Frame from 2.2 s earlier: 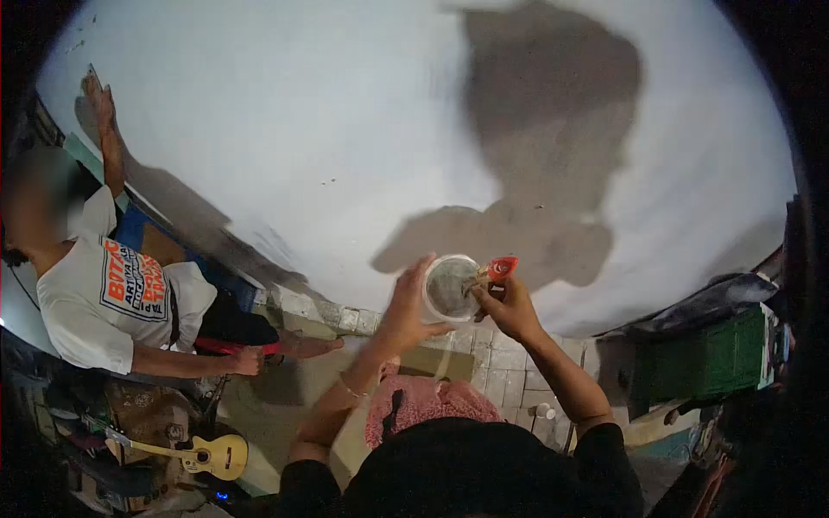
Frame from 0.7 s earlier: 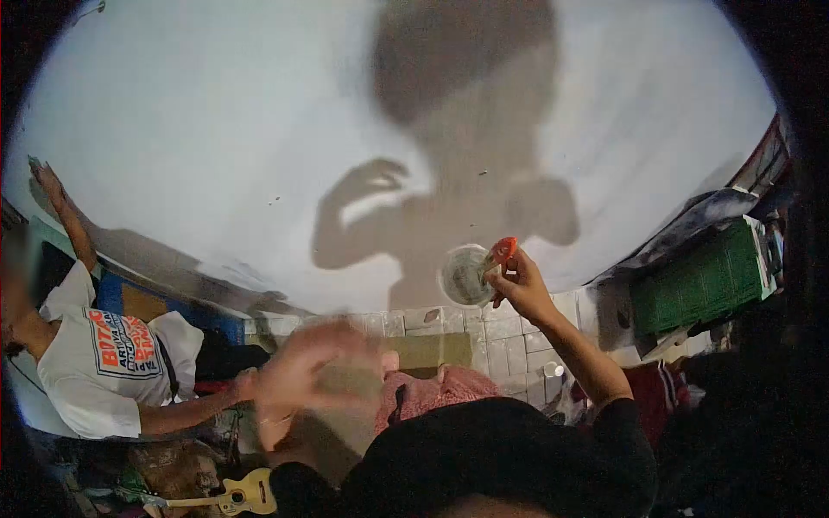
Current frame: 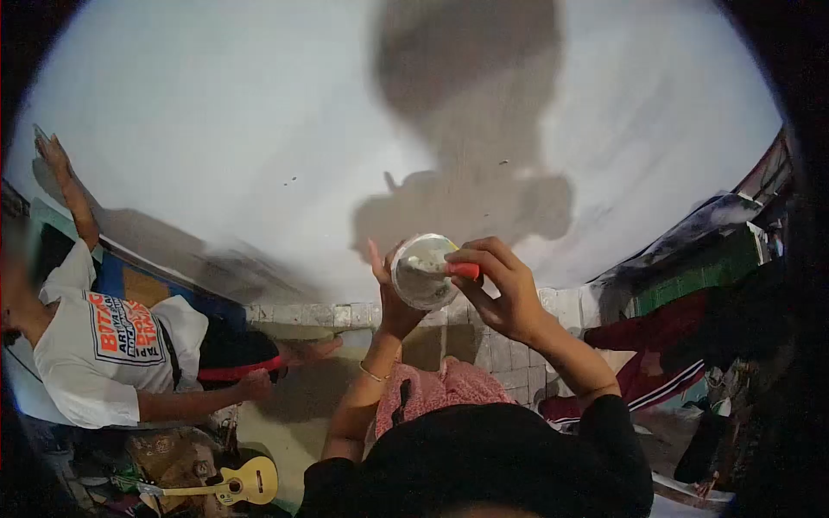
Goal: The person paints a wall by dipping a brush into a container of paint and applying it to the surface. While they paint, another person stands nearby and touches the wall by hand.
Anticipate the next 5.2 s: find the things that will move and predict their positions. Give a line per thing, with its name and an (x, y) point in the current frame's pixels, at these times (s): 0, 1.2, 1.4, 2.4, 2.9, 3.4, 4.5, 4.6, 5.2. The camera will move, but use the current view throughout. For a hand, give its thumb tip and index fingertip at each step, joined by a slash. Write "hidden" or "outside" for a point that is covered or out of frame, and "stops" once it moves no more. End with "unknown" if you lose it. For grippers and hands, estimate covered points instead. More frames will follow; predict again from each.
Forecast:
clear plastic cup of white paint: (425, 272) (420, 281) (422, 274) (328, 265) (324, 277) hidden (331, 293) (336, 295) (333, 282)
paintbrush with red-orange handle: (447, 268) (484, 250) (495, 240) (350, 205) outside hidden hidden outside outside
left hand: (451, 290)/(372, 244) (438, 303)/(401, 259) (438, 296)/(402, 255) (348, 284)/(313, 252) (341, 297)/(312, 265) unknown
right hand: (460, 279)/(462, 256) (510, 236)/(518, 222) (530, 231)/(537, 217) (384, 212)/(376, 184) unknown

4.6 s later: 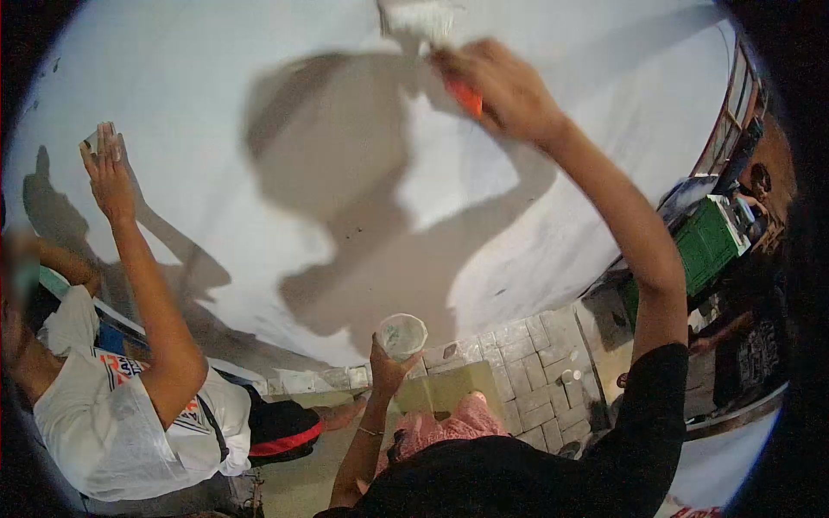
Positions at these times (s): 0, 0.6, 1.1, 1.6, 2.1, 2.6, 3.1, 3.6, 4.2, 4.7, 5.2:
clear plastic cup of white paint: (402, 337) (403, 323) (412, 328) (432, 333) (452, 337) (445, 332) (403, 335) (381, 355) (412, 367) (424, 358) (448, 368)
paintbrush with red-orange handle: (440, 54) (484, 66) (476, 27) (488, 271) (527, 321) (471, 110) outside (408, 210) outside (505, 170) outside
left hand: (420, 352)/(386, 328) (427, 339)/(396, 316) (433, 342)/(405, 321) (443, 344)/(423, 322) (464, 351)/(448, 327) (462, 352)/(444, 322) (424, 353)/(393, 328) (406, 367)/(365, 345) (438, 378)/(396, 361) (452, 368)/(402, 348) (474, 376)/(426, 356)
right hand: (460, 87)/(439, 69) (506, 79)/(493, 60) (471, 37)/(452, 6) (496, 287)/(485, 274) (534, 333)/(537, 320) (495, 126)/(482, 101) outside (426, 218)/(406, 212) (462, 2)/outside (518, 180)/(512, 171) outside

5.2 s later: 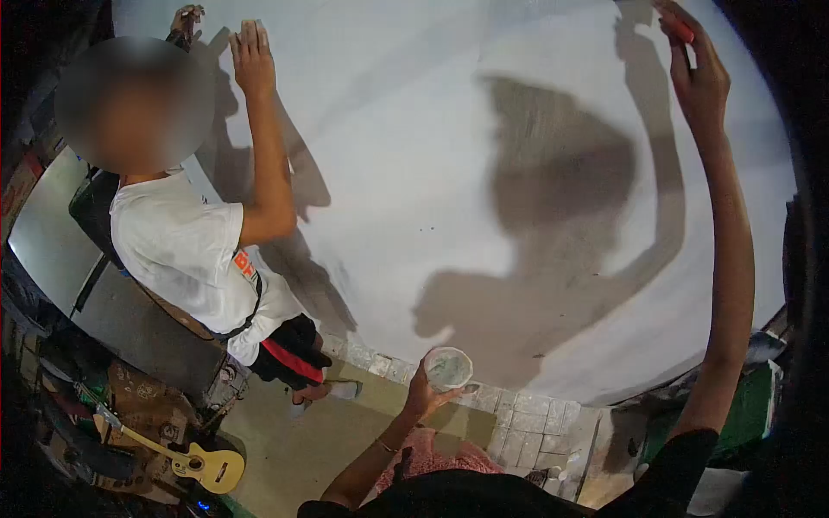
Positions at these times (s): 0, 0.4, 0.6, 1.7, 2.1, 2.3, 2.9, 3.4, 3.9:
clear plastic cup of white paint: (447, 369) (455, 368) (471, 360) (486, 367) (494, 365) (495, 366) (508, 367) (538, 363) (558, 337)
paintbrush with red-orange handle: (663, 16) (585, 224) (558, 308) (513, 369) (509, 368) (515, 365) (545, 363) (603, 356) (694, 149)
left hand: (463, 390)/(436, 348) (473, 389)/(451, 351) (484, 380)/(462, 341) (496, 390)/(453, 335) (508, 386)/(474, 331) (508, 387)/(478, 333) (517, 386)/(503, 341) (543, 387)/(533, 340) (569, 358)/(547, 316)
right hand: (673, 48)/(670, 17) (589, 238)/(587, 225) (561, 316)/(577, 294) (520, 375)/(527, 358) (510, 379)/(514, 361) (521, 372)/(527, 354) (548, 365)/(557, 344) (610, 350)/(616, 330) (709, 139)/(703, 119)

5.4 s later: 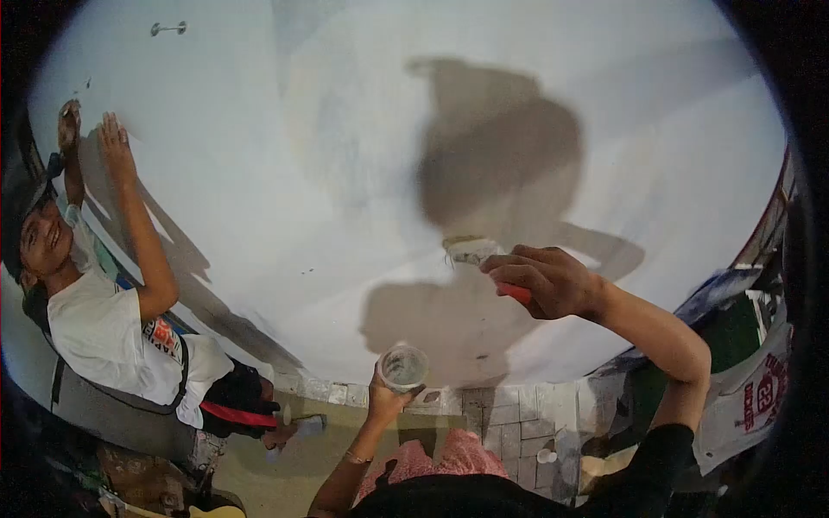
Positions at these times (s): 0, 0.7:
clear plastic cup of white paint: (403, 368) (422, 372)
left hand: (423, 388)/(395, 354) (446, 384)/(403, 362)
right hand: (502, 294)/(489, 275) outside

